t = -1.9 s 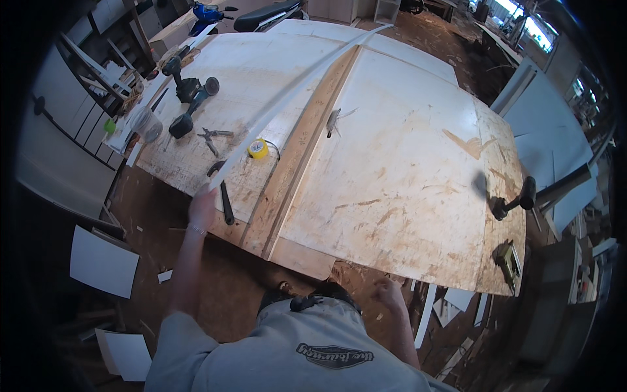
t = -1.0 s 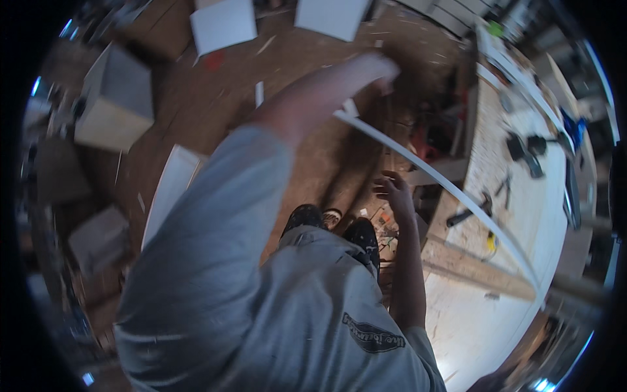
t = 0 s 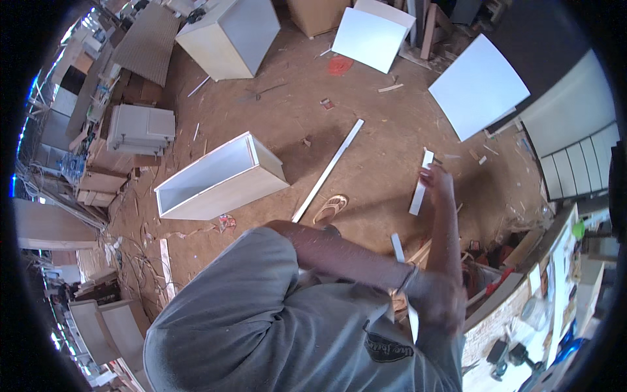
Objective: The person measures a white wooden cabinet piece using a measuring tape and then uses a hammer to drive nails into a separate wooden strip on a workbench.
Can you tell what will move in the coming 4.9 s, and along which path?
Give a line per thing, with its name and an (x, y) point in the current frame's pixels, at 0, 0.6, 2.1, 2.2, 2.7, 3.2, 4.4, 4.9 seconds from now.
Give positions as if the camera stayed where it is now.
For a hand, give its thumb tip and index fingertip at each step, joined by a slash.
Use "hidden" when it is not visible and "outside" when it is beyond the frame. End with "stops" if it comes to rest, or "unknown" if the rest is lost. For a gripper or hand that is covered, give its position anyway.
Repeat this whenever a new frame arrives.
long thin white wooden strip: (413, 323) (419, 337) (467, 359) (469, 338) (419, 379) (186, 223) (172, 152) (238, 165)
left hand: (439, 312)/(448, 307) (402, 176)/(418, 164) (444, 204)/(447, 199) (439, 193)/(442, 188) (412, 202)/(416, 210) (313, 203)/(313, 208) (147, 158)/(160, 151) (228, 160)/(237, 160)
right hand: (429, 165)/(424, 164) (390, 187)/(394, 184) (474, 320)/(478, 307) (480, 305)/(477, 296) (426, 296)/(432, 276) (207, 185)/(228, 189) (328, 129)/(338, 127) (317, 128)/(327, 129)

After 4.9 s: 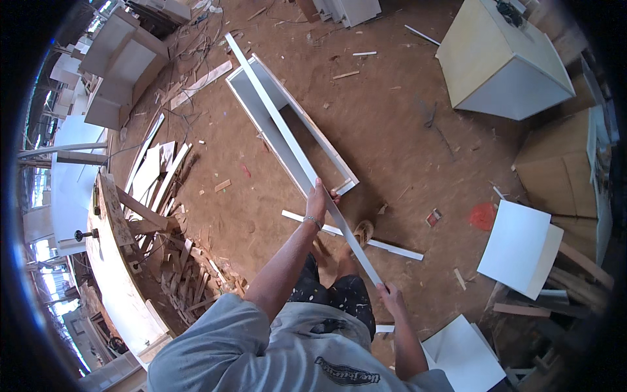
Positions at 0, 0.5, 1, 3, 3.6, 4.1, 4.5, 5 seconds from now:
long thin white wooden strip: (319, 186) (340, 236) (316, 219) (215, 136) (228, 111) (248, 114) (248, 97) (257, 99)
left hand: (318, 178)/(326, 186) (263, 132)/(274, 136) (262, 143)/(269, 148) (192, 116)/(196, 105) (202, 71)/(209, 77) (196, 53)/(201, 58) (213, 38)/(218, 42) (222, 47)/(224, 51)
right hand: (380, 286)/(382, 290) (380, 279)/(387, 282) (377, 287)/(385, 290) (353, 277)/(352, 256) (267, 156)/(270, 150) (319, 175)/(318, 173) (319, 164)/(317, 165) (326, 169)/(326, 170)

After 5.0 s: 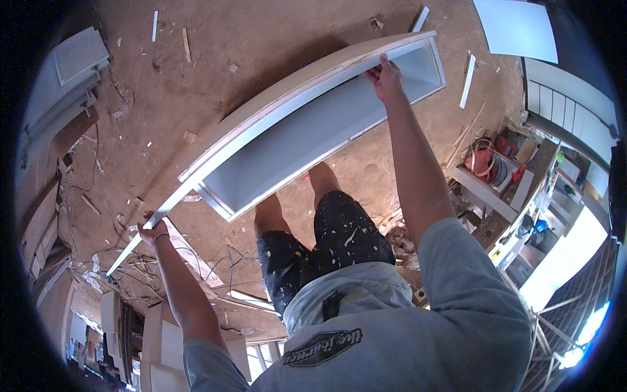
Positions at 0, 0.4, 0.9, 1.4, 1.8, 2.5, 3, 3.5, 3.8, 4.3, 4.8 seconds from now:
long thin white wooden strip: (243, 140) (252, 127) (237, 140) (224, 147) (212, 152) (215, 155) (215, 154) (217, 156) (217, 156) (213, 159) (265, 218)
left hand: (137, 222)/(142, 216) (167, 210)/(177, 212) (205, 163)/(210, 162) (220, 152)/(227, 153) (226, 140)/(227, 138) (224, 143)/(229, 138) (226, 142)/(230, 137) (228, 143)/(235, 139) (228, 143)/(235, 139) (226, 142)/(230, 139) (275, 195)/(280, 188)
right hand: (384, 53)/(375, 55) (382, 54)/(374, 55) (381, 53)/(375, 54) (379, 64)/(376, 61) (360, 64)/(363, 59) (294, 61)/(303, 58) (299, 64)/(305, 58) (300, 65)/(309, 61) (302, 65)/(310, 56) (294, 70)/(300, 67) (360, 191)/(354, 172)

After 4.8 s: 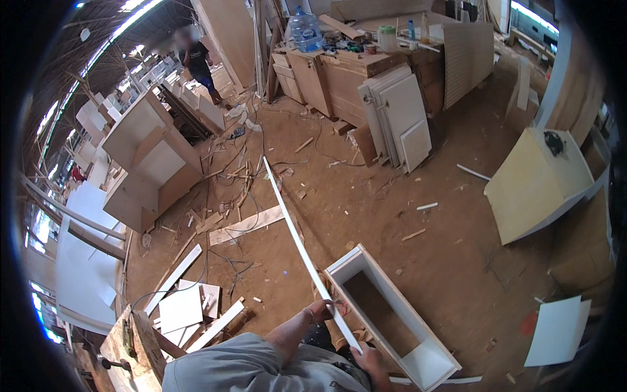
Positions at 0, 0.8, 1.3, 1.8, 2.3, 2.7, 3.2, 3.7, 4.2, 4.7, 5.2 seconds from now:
long thin white wooden strip: (323, 292) (316, 316) (321, 311) (317, 304) (311, 308) (307, 311) (301, 315) (299, 317) (296, 320) (303, 322) (297, 338)
left hand: (336, 299)/(339, 303) (322, 311)/(322, 319) (328, 308)/(329, 314) (327, 308)/(328, 311) (322, 309)/(322, 316) (317, 313)/(317, 320) (307, 319)/(310, 325) (302, 318)/(303, 324) (302, 320)/(299, 323) (310, 322)/(308, 328) (294, 325)/(294, 330)
right hand: (353, 347)/(361, 344) (370, 359)/(365, 355) (362, 362)/(364, 360) (360, 358)/(363, 358) (358, 360)/(356, 358) (350, 321)/(357, 310) (336, 283)/(342, 269) (395, 341)/(401, 340) (421, 381)/(434, 382) (387, 365)/(392, 363) (294, 357)/(304, 352)

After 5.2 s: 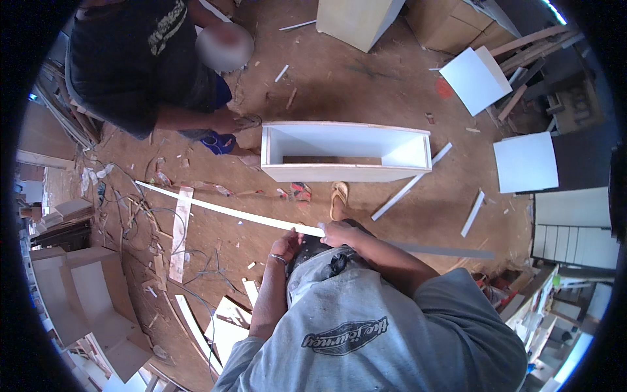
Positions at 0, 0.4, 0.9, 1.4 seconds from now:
long thin white wooden strip: (306, 230) (303, 234) (311, 239) (321, 254)
left hand: (292, 227)/(297, 231) (265, 219)/(272, 224) (255, 213)/(263, 217) (270, 232)/(271, 236)
right hand: (323, 241)/(324, 230) (343, 251)/(340, 243) (368, 260)/(368, 250) (384, 251)/(388, 254)

